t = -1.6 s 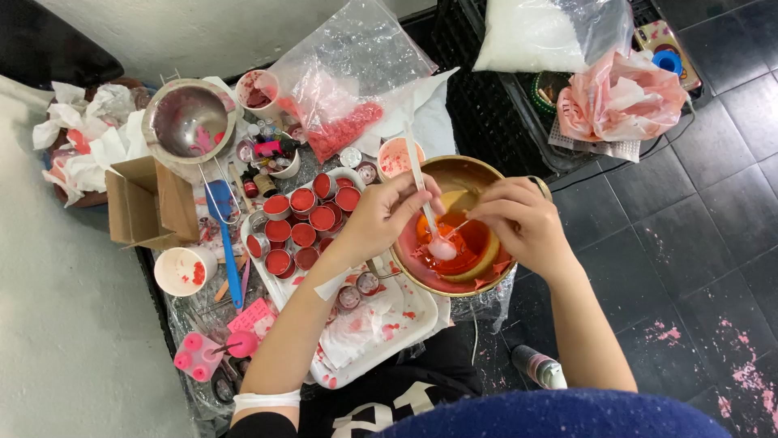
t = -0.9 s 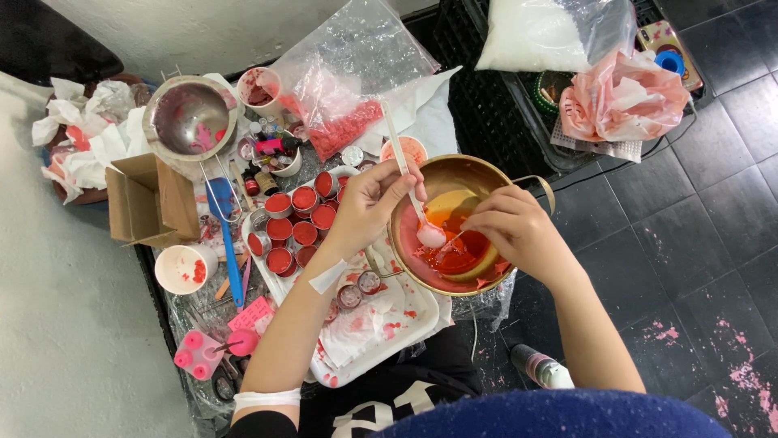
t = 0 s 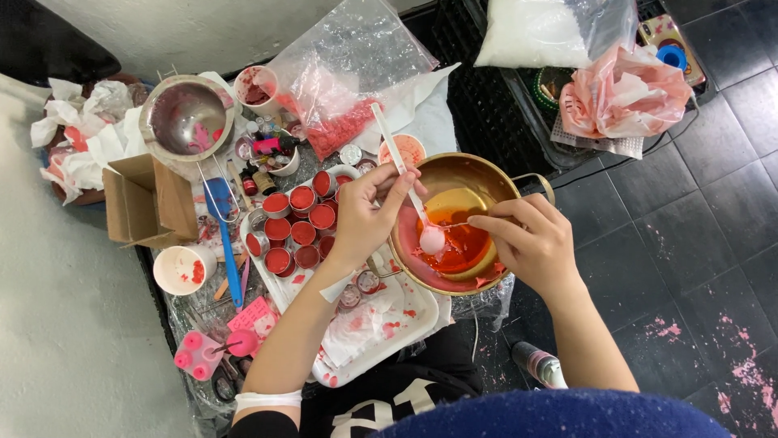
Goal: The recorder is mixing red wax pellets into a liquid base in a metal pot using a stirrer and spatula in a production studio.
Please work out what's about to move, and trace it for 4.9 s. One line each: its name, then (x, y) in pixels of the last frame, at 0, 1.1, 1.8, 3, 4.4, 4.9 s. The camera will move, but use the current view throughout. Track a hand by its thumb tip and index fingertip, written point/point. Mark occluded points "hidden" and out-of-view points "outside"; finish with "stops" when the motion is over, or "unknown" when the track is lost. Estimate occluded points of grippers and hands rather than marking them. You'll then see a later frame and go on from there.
white plastic spoon: (405, 179) (403, 176) (394, 180) stops
left hand: (409, 176)/(416, 174) (404, 169)/(412, 170) (382, 159)/(393, 158) (380, 171)/(394, 166) (379, 171)/(389, 169) (384, 176)/(395, 173)
right hand: (497, 226)/(477, 217) (485, 231)/(469, 223) (483, 237)/(470, 230) (471, 227)/(466, 220) (477, 224)/(471, 217) (476, 218)/(466, 212)

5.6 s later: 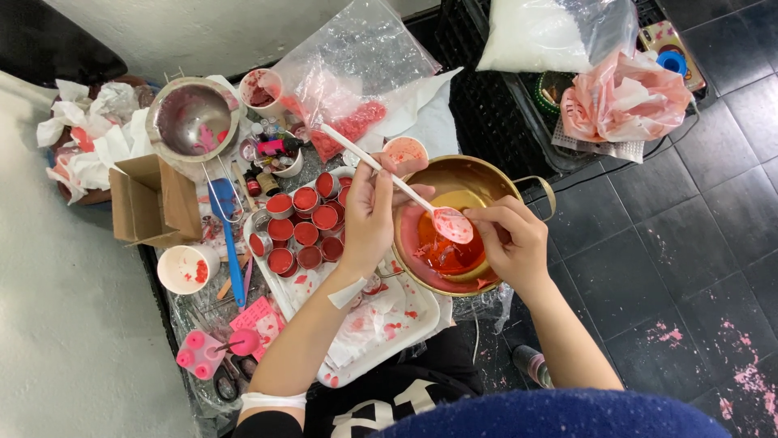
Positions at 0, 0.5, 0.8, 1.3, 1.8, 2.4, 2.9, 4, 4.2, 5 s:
white plastic spoon: (394, 180) (395, 181) (398, 183) (397, 184) (397, 189) (391, 192) (387, 193) (378, 237) (377, 246) (385, 266)
thin metal stirrer: (462, 215) (465, 217) (461, 229) (459, 231) (468, 216) (455, 229) (462, 220) (530, 241) (545, 250) (498, 245)
left hand: (385, 171)/(395, 167) (389, 175)/(400, 174) (397, 180)/(408, 179) (396, 181)/(406, 181) (398, 187)/(408, 188) (393, 190)/(403, 191) (387, 191)/(398, 193) (379, 236)/(385, 226) (382, 245)/(384, 241) (391, 266)/(392, 262)
right hand: (477, 214)/(472, 211) (488, 218)/(480, 213) (482, 230)/(474, 222) (483, 231)/(475, 223) (495, 217)/(487, 212) (483, 230)/(474, 222) (488, 223)/(481, 216) (550, 241)/(553, 234) (559, 255)/(562, 246) (512, 245)/(514, 239)

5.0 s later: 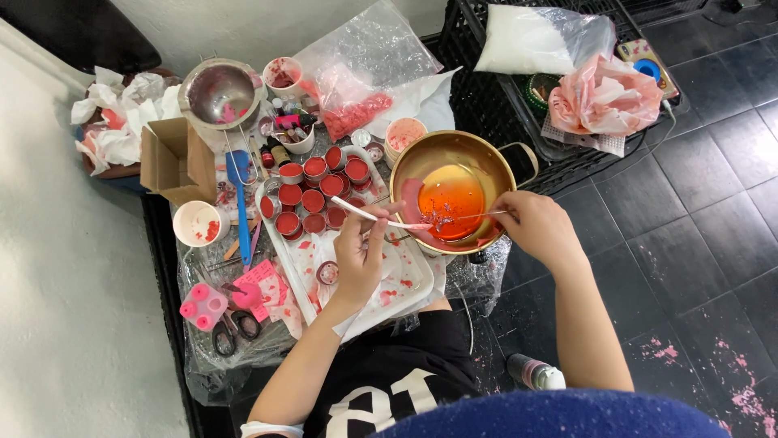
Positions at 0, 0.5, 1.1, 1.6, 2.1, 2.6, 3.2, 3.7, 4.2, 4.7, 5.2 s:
white plastic spoon: (378, 219) (386, 215) (385, 213) (384, 213) (386, 212) (388, 210) (390, 205) (392, 205) (387, 203) (373, 201) (370, 200)
thin metal stirrer: (481, 215) (486, 190) (476, 235) (475, 211) (476, 227) (476, 235) (472, 235) (462, 220) (479, 191) (474, 193) (474, 199)
left hand: (383, 219)/(384, 216) (390, 215)/(393, 211) (390, 214)/(393, 209) (388, 213)/(392, 208) (389, 211)/(392, 206) (391, 210)/(394, 205) (395, 205)/(398, 200) (396, 205)/(398, 198) (388, 203)/(392, 196) (370, 200)/(378, 193) (364, 198)/(369, 190)
right hand: (494, 215)/(496, 211) (498, 188)/(487, 174) (480, 241)/(480, 234) (484, 214)/(484, 205) (486, 230)/(485, 222) (486, 238)/(478, 230) (484, 237)/(479, 232) (479, 222)/(480, 218) (485, 195)/(486, 186) (483, 195)/(486, 190) (490, 201)/(483, 196)

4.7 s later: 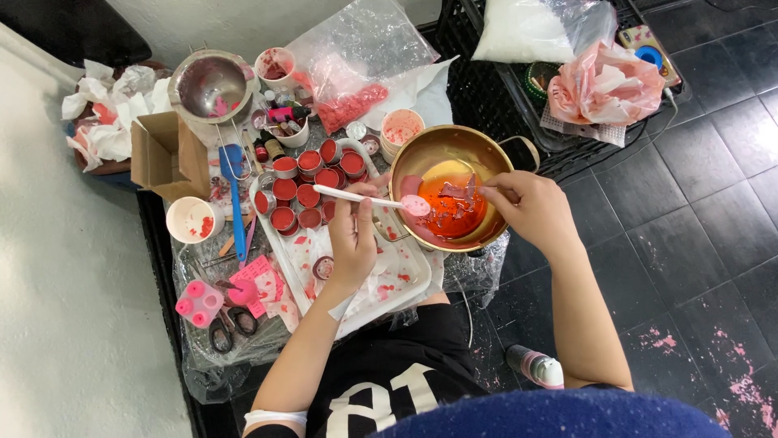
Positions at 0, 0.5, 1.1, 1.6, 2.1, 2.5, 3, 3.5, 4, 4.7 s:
white plastic spoon: (371, 200) (367, 198) (365, 200) (358, 203) (360, 204) (359, 204) (360, 205) (356, 206) (282, 235) (197, 260)
thin metal stirrer: (474, 190) (474, 196) (470, 190) (475, 180) (459, 204) (456, 198) (456, 195) (454, 190) (461, 208) (464, 199)
left hand: (368, 199)/(375, 191) (361, 196)/(367, 188) (360, 199)/(366, 190) (352, 201)/(358, 193) (354, 202)/(360, 194) (353, 202)/(359, 194) (352, 203)/(359, 196) (348, 206)/(353, 194) (275, 241)/(277, 227) (196, 275)/(184, 270)
right hand: (483, 192)/(486, 186) (491, 198)/(483, 193) (491, 187)/(481, 177) (489, 182)/(490, 175) (475, 205)/(468, 195) (470, 206)/(472, 198) (476, 202)/(469, 195) (479, 198)/(470, 189) (469, 209)/(487, 204) (466, 197)/(481, 195)

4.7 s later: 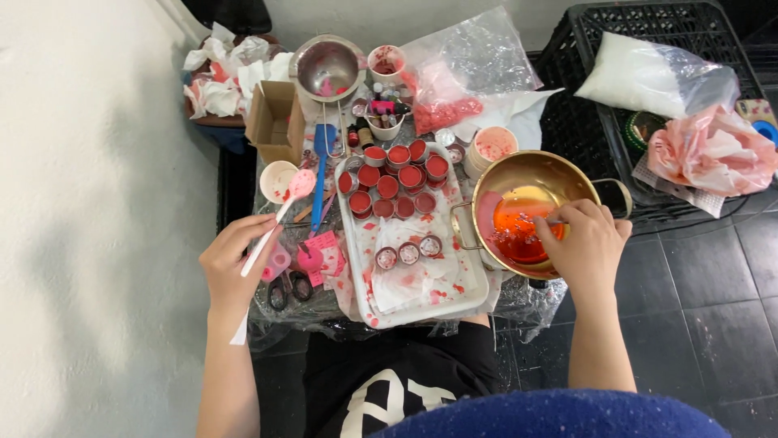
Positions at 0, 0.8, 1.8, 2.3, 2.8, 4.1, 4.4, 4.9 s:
white plastic spoon: (278, 217) (309, 195) stops
thin metal stirrer: (535, 223) (524, 213) (403, 243) (343, 258) hidden hidden hidden hidden
round pink needle holder: (310, 259) (310, 259) (310, 259) (310, 259) (303, 270) (280, 240) stops
left hand: (277, 230)/(269, 222) (298, 212)/(307, 197) (254, 258)/(255, 244) (306, 279)/(284, 264) (322, 273)/(292, 255) (296, 248)/(273, 222) (296, 245)/(278, 223) (301, 249)/(279, 226)
right hand: (538, 221)/(553, 223) (531, 215)/(535, 211) (513, 223)/(535, 186) (351, 267)/(338, 244) (329, 265)/(328, 233) (357, 291)/(347, 282) (362, 282)/(357, 269) (401, 262)/(391, 248)

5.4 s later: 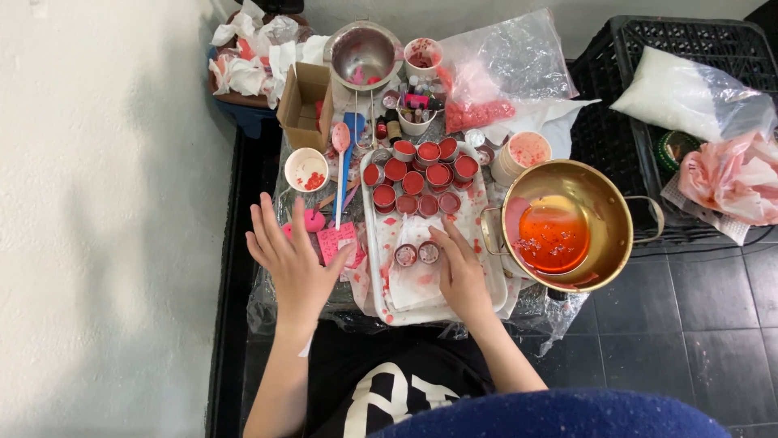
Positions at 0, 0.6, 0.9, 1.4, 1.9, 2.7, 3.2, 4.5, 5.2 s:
white plastic spoon: (340, 174) (340, 174) (340, 174) (340, 174) (335, 181) (468, 147) (618, 94) (647, 22) (767, 170)
clear zip bag of red wax pellets: (502, 73) (502, 73) (502, 73) (502, 73) (502, 73) (502, 73) (500, 70) (538, 20) (565, 77)
left hand: (353, 244)/(296, 201) (401, 230)/(396, 208) (385, 215)/(387, 199) (315, 169)/(315, 164) (312, 160)/(313, 158) (380, 114)/(383, 111) (452, 92)/(442, 93) (454, 97)/(436, 100) (454, 80)/(455, 98)
right hand: (444, 258)/(434, 230) (420, 279)/(419, 233) (418, 300)/(406, 247) (372, 216)/(354, 212) (341, 215)/(328, 212) (482, 133)/(488, 135) (575, 62)/(582, 63) (603, 31)/(610, 22) outside

